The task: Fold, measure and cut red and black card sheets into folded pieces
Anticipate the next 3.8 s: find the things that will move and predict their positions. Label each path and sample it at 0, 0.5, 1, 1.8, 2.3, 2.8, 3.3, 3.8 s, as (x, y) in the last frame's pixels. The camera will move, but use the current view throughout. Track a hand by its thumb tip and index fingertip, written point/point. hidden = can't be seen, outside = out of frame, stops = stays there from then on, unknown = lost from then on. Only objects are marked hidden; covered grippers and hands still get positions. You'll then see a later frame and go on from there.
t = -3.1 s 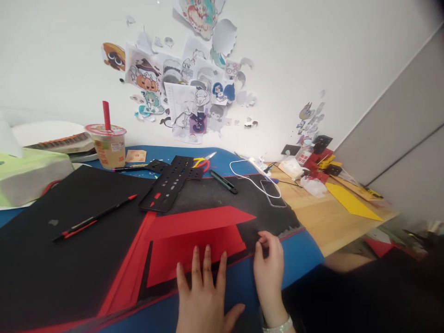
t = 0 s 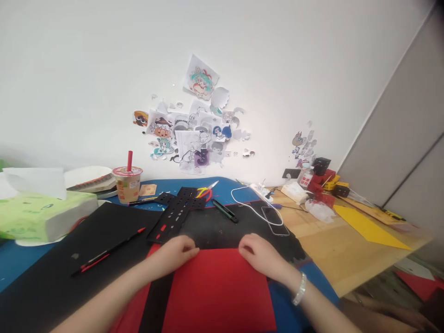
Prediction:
red folded card sheet: (219, 289) (217, 292) (218, 285) (210, 282) (210, 276) (211, 276) (209, 283) (206, 287)
left hand: (202, 247)/(192, 257) (190, 268)/(189, 267) (197, 257)/(193, 267) (191, 256)/(193, 264) (188, 254)/(188, 266) stops
right hand: (244, 245)/(242, 254) (235, 254)/(233, 262) (240, 245)/(241, 255) (225, 240)/(223, 248) (241, 230)/(237, 229) (264, 231)/(258, 228) (209, 238)/(213, 246) (204, 241)/(213, 246)

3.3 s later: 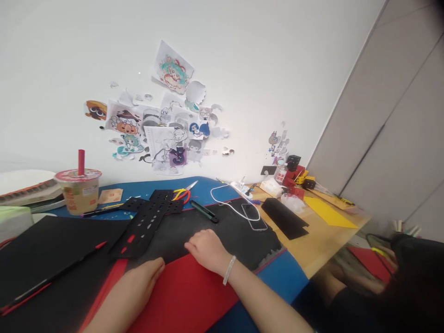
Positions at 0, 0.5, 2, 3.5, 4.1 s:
red folded card sheet: (186, 294) (183, 300) (182, 308) (179, 305) (181, 302)
left hand: (159, 269)/(162, 280) (158, 268)/(162, 280) outside/(201, 302) outside/(202, 311) outside/(214, 311)
right hand: (186, 245)/(191, 253) (181, 249)/(191, 252) (185, 256)/(186, 246) (196, 271)/(191, 278) (220, 263)/(218, 251)

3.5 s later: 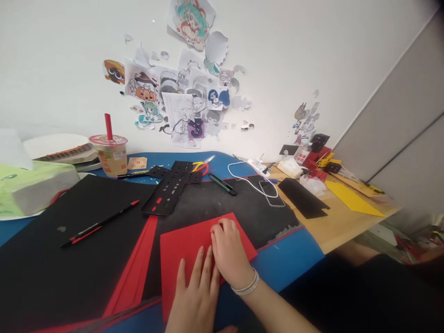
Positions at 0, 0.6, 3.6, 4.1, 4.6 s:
red folded card sheet: (203, 256) (203, 254) (216, 282) (216, 255) (215, 255)
left hand: (240, 323)/(222, 264) (227, 326)/(233, 265) (182, 258)/(192, 247) unknown
right hand: (216, 232)/(212, 237) (238, 229)/(236, 218) (194, 227)/(188, 237) (192, 213)/(194, 216) (194, 212)/(191, 218)

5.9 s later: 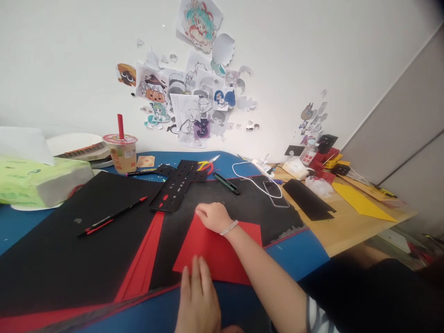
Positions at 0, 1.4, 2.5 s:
red folded card sheet: (219, 250) (219, 249) (192, 244)
left hand: (234, 327)/(210, 268) (279, 321)/(276, 291) (161, 236)/(158, 225)

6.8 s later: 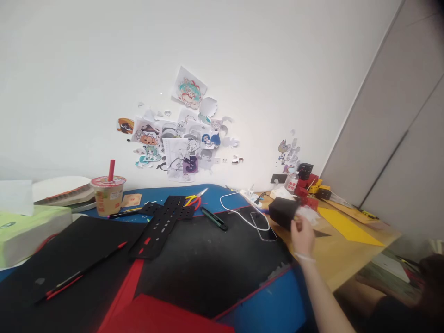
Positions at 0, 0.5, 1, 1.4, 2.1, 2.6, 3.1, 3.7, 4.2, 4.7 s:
black folded card sheet: (286, 215) (190, 255) (174, 237) (176, 236) (173, 263) (169, 264) (149, 266) (183, 250) (181, 252) (158, 259)
right hand: (290, 218)/(290, 215) (178, 325)/(182, 325) (185, 265)/(206, 226) (184, 258)/(204, 220) (194, 237)/(193, 221) (186, 238)/(198, 215) (167, 272)/(148, 246) (229, 227)/(224, 219) (228, 238)/(214, 227) (167, 298)/(176, 235)

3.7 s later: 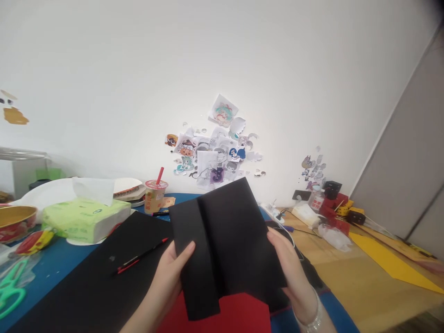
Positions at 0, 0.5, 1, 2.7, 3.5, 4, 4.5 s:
red folded card sheet: (225, 316) (225, 316) (225, 316) (225, 284) (223, 287) (230, 270) (228, 270)
black folded card sheet: (225, 248) (223, 249) (206, 251) (269, 232) stops
right hand: (268, 232)/(261, 225) (267, 241)/(252, 231) (229, 278)/(224, 233) (227, 245)/(221, 239) outside (242, 291)/(242, 293) (244, 289)/(235, 286)

